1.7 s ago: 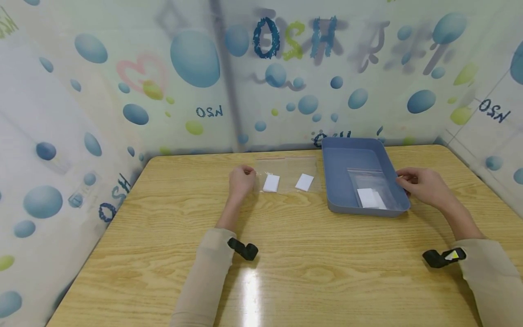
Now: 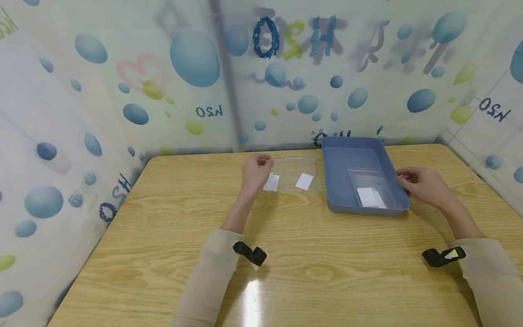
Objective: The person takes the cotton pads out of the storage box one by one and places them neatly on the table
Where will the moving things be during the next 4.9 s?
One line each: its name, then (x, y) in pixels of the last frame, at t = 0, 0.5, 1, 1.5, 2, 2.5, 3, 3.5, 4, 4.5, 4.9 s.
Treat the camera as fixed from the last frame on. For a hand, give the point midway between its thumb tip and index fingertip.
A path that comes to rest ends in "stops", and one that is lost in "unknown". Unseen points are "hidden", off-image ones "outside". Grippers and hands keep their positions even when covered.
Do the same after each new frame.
left hand: (267, 159) (279, 159) (291, 161) (306, 162) (318, 165) (332, 170) (342, 175) (347, 175) (346, 177) (345, 179) (348, 183)

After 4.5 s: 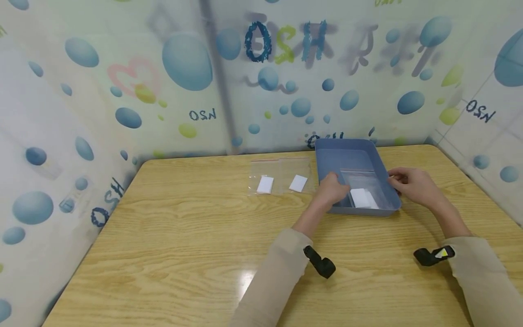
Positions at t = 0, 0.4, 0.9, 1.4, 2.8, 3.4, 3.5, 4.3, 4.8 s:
large clear zip bag with cotton pad: (362, 189) (363, 189) (363, 188) (364, 187) (365, 182) (357, 181) (355, 181) (334, 180) (315, 176)
left hand: (338, 180) (341, 184) (347, 183) (350, 180) (351, 175) (341, 170) (338, 169) (314, 166) (294, 162)

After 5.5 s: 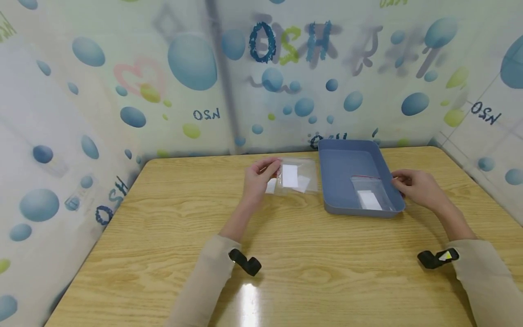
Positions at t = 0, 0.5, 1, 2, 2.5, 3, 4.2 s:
large clear zip bag with cotton pad: (297, 175) (280, 173) (263, 170) (245, 173) (239, 176) stops
left hand: (276, 161) (258, 161) (241, 158) (224, 162) (219, 165) (215, 170) (217, 176)

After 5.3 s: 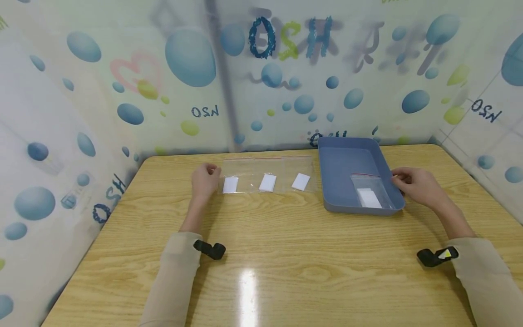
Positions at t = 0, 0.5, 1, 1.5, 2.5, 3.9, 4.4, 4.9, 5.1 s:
left hand: (213, 168) (223, 163) (236, 161) (251, 162) (279, 165) (326, 170) (339, 175) (347, 179) (350, 180)

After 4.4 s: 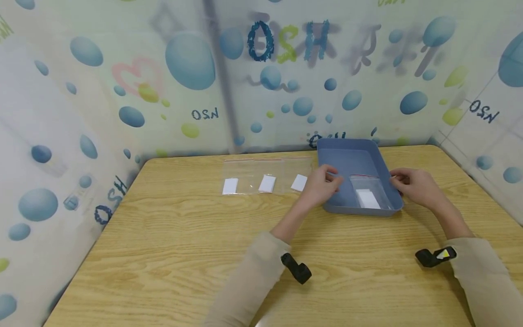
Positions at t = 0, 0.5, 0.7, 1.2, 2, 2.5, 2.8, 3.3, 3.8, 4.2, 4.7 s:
small clear zip bag with cotton pad: (367, 193) (367, 193) (367, 193) (367, 193) (368, 193) (368, 193) (369, 193) (368, 191) (367, 188) (366, 184) (365, 180)
left hand: (337, 175) (346, 180) (348, 181) (349, 184) (356, 189) (358, 189) (357, 190) (354, 187) (354, 181) (354, 176) (350, 173)

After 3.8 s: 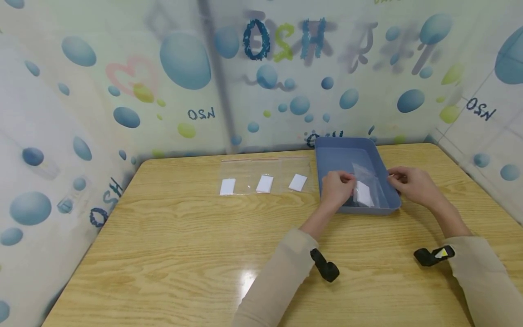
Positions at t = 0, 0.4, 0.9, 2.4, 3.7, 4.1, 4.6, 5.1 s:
small clear zip bag with cotton pad: (364, 187) (364, 183) (363, 179) (302, 169) (249, 171) (233, 171) (220, 172) (211, 173)
left hand: (352, 180) (351, 176) (348, 172) (288, 163) (235, 165) (221, 165) (209, 165) (198, 166)

